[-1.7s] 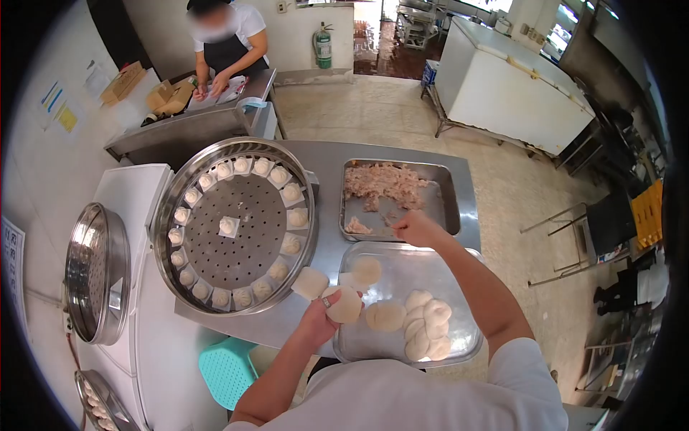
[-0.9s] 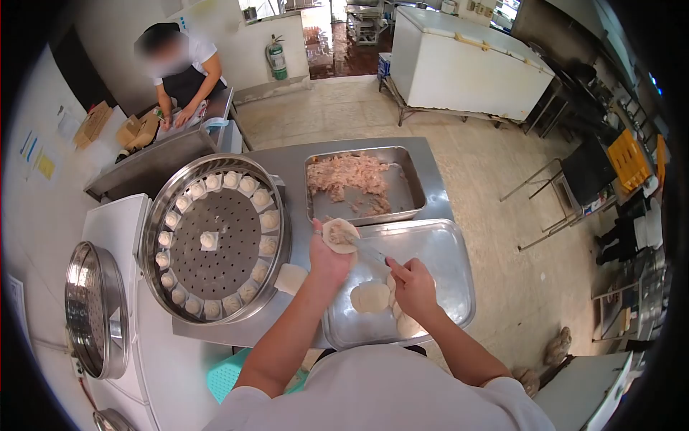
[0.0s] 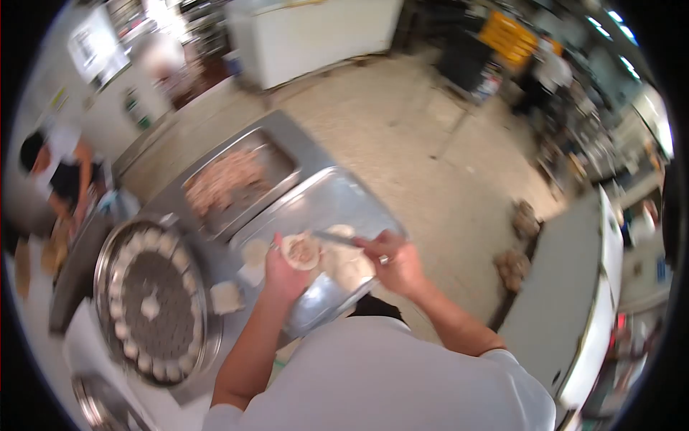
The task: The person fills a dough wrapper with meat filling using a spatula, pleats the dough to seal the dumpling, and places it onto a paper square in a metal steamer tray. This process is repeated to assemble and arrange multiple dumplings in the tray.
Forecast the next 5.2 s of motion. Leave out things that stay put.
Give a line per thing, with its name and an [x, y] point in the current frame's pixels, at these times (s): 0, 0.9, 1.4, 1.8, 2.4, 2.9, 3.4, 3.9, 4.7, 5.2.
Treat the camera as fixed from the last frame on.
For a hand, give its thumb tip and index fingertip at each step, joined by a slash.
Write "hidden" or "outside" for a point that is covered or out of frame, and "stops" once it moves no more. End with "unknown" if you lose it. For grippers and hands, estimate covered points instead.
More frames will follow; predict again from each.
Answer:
dough wrapper / dumpling: [300, 252] [429, 291] [450, 315] [438, 310] [371, 265] [312, 240] [272, 266] [246, 283] [250, 284] [235, 279]
flat metal spatula: [337, 239] [461, 318] [477, 348] [475, 351] [403, 284] [348, 226] [265, 170] [221, 200] [216, 219] [220, 217]
left hand: [276, 234]/[303, 233] [429, 259]/[443, 279] [460, 286]/[464, 308] [447, 282]/[453, 302] [351, 233]/[380, 247] [282, 228]/[308, 222] [276, 261]/[268, 252] [251, 277]/[247, 271] [250, 284]/[244, 271] [223, 273]/[230, 265]
right hand: [369, 254]/[358, 244] [449, 334]/[453, 320] [455, 360]/[462, 349] [452, 356]/[462, 343] [428, 293]/[423, 287] [378, 229]/[370, 225] [305, 168]/[292, 166] [249, 189]/[241, 192] [240, 207]/[235, 208] [241, 205]/[239, 208]

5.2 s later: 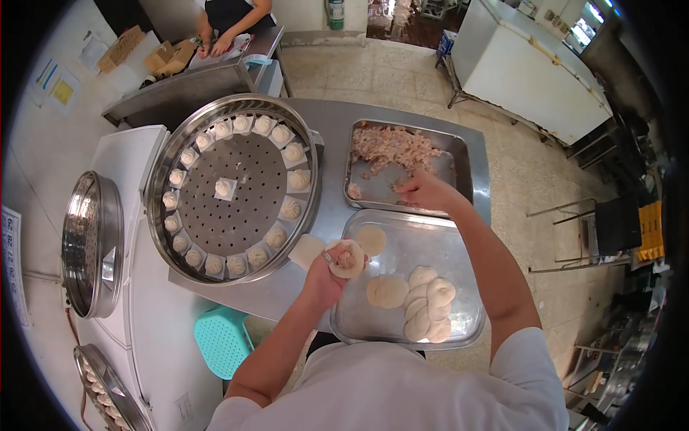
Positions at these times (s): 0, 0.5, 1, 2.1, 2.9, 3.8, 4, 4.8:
dough wrapper / dumpling: [344, 259] [365, 224] [384, 238] [386, 264] [389, 300] [409, 336] [383, 345] [337, 379]
flat metal spatula: [382, 194] [392, 236] [417, 244] [413, 266] [442, 207] [431, 198] stops
left hand: [339, 244]/[350, 241] [339, 203]/[368, 205] [357, 216]/[387, 219] [370, 228]/[396, 248] [389, 302]/[396, 288] [417, 339]/[415, 328] [391, 350]/[388, 337] [340, 383]/[344, 373]
right hand: [405, 197]/[399, 195] [428, 265]/[417, 250] [451, 279]/[442, 264] [458, 282]/[442, 278] [457, 234]/[455, 225] [423, 342]/[419, 348] [399, 355]/[395, 361] [353, 383]/[351, 375]

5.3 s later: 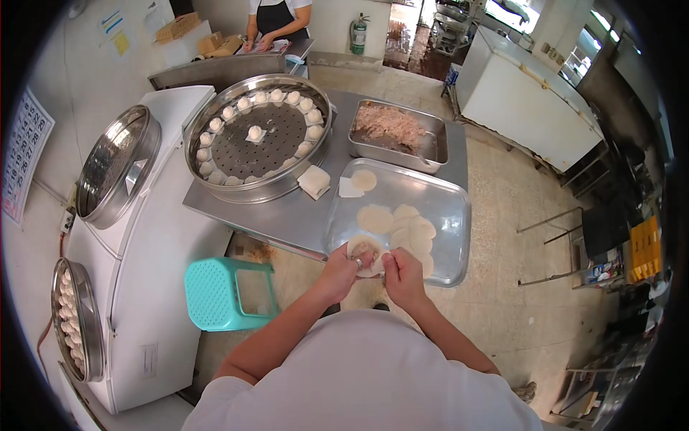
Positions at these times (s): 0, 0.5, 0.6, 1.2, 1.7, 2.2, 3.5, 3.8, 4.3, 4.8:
dough wrapper / dumpling: [365, 256] [398, 258] [403, 257] [449, 278] [432, 262] [409, 258] [399, 262] [398, 263] [399, 268] [396, 270]
left hand: [371, 252]/[374, 246] [400, 251]/[404, 248] [398, 252]/[401, 251] [454, 274]/[454, 273] [437, 257]/[438, 257] [415, 252]/[415, 255] [402, 256]/[401, 255] [404, 255]/[406, 252] [401, 267]/[405, 262] [396, 269]/[399, 259]
right hand: [386, 256]/[386, 260] [418, 257]/[416, 259] [419, 260]/[418, 262] [459, 288]/[461, 286] [446, 268]/[444, 267] [423, 259]/[424, 253] [416, 267]/[416, 265] [413, 268]/[417, 266] [414, 273]/[414, 267] [407, 272]/[408, 268]

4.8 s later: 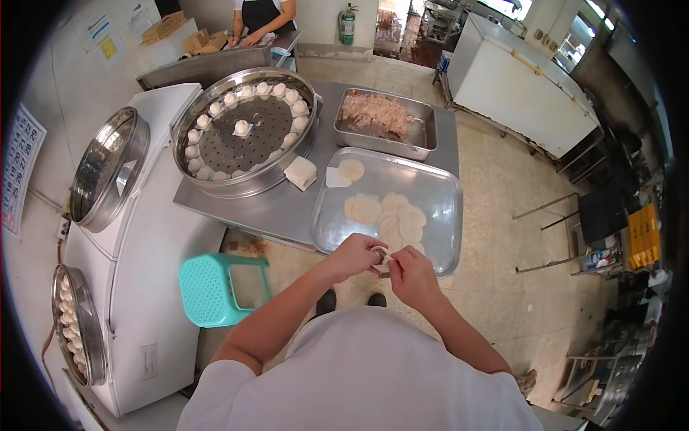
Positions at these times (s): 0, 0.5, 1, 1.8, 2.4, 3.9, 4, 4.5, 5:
dough wrapper / dumpling: [382, 260] [378, 251] [380, 255] [377, 251] [373, 247] [360, 243] [360, 245] [357, 250] [358, 257]
left hand: [383, 258]/[387, 248] [371, 237]/[380, 242] [370, 235]/[378, 246] [372, 222]/[383, 243] [358, 214]/[377, 235] [327, 200]/[371, 229] [331, 203]/[370, 238] [332, 204]/[367, 238] [338, 215]/[368, 247]
right hand: [393, 262]/[394, 258] [386, 258]/[387, 253] [390, 262]/[391, 257] [387, 251]/[388, 247] [385, 246]/[384, 243] [375, 242]/[376, 239] [375, 243]/[378, 241] [372, 259]/[367, 253] [371, 251]/[367, 246]

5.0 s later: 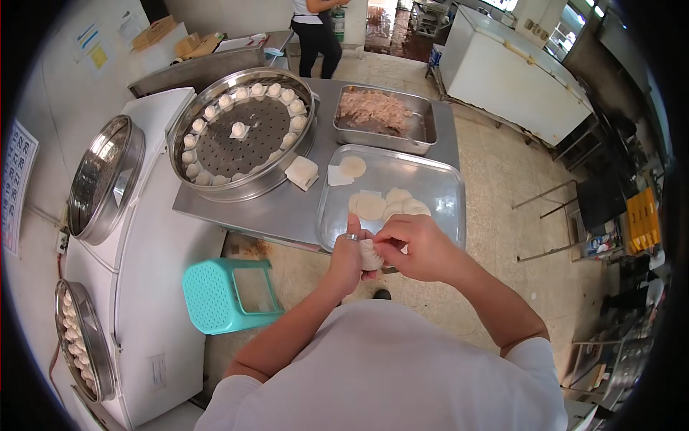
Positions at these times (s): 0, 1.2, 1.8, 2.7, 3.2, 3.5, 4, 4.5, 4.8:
dough wrapper / dumpling: [370, 254] [372, 262] [337, 270] [368, 214] [413, 152] [386, 161] [346, 151] [365, 181] [376, 188]
left hand: [347, 213]/[379, 244] [345, 216]/[386, 248] [309, 225]/[349, 258] [338, 181]/[382, 200] [327, 146]/[363, 159] [317, 136]/[355, 144] [296, 129]/[321, 132] [331, 164]/[328, 158] [338, 175]/[334, 164]
right hand: [384, 247]/[381, 243] [382, 252]/[383, 251] [345, 263]/[348, 263] [370, 222]/[368, 195] [412, 150]/[410, 143] [389, 155]/[385, 154] [356, 143]/[347, 143] [376, 174]/[369, 175] [385, 182]/[378, 182]

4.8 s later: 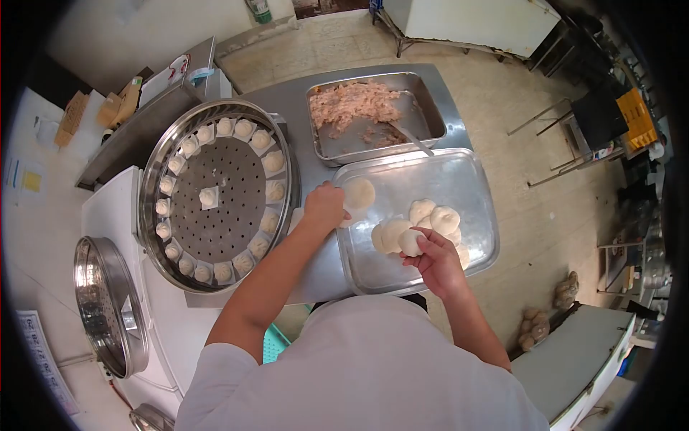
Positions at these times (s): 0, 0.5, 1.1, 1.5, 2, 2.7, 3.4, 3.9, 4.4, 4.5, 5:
dough wrapper / dumpling: [411, 242] [437, 230] [433, 196] [396, 190] [388, 188] [385, 190] [282, 228] [205, 242] [204, 255] stops
white paper square: [346, 211] [340, 199] [391, 202] [392, 199] [388, 196] [344, 211] [287, 231] [209, 246] [208, 258] stops
left hand: [350, 217]/[338, 203] [339, 207]/[332, 197] [385, 206]/[387, 200] [374, 215]/[382, 202] [373, 210]/[380, 190] [351, 227]/[352, 206] [262, 228]/[289, 213] [169, 283]/[175, 270] [174, 274]/[173, 266] [175, 274]/[173, 266] [187, 264]/[183, 256]
right hand: [421, 235]/[409, 230] [442, 226]/[429, 217] [429, 202]/[430, 187] [397, 196]/[395, 179] [392, 199]/[389, 181] [385, 197]/[383, 181] [294, 233]/[287, 214] [216, 244]/[212, 228] [219, 254]/[211, 246] [219, 254]/[211, 246] [238, 228]/[236, 219]

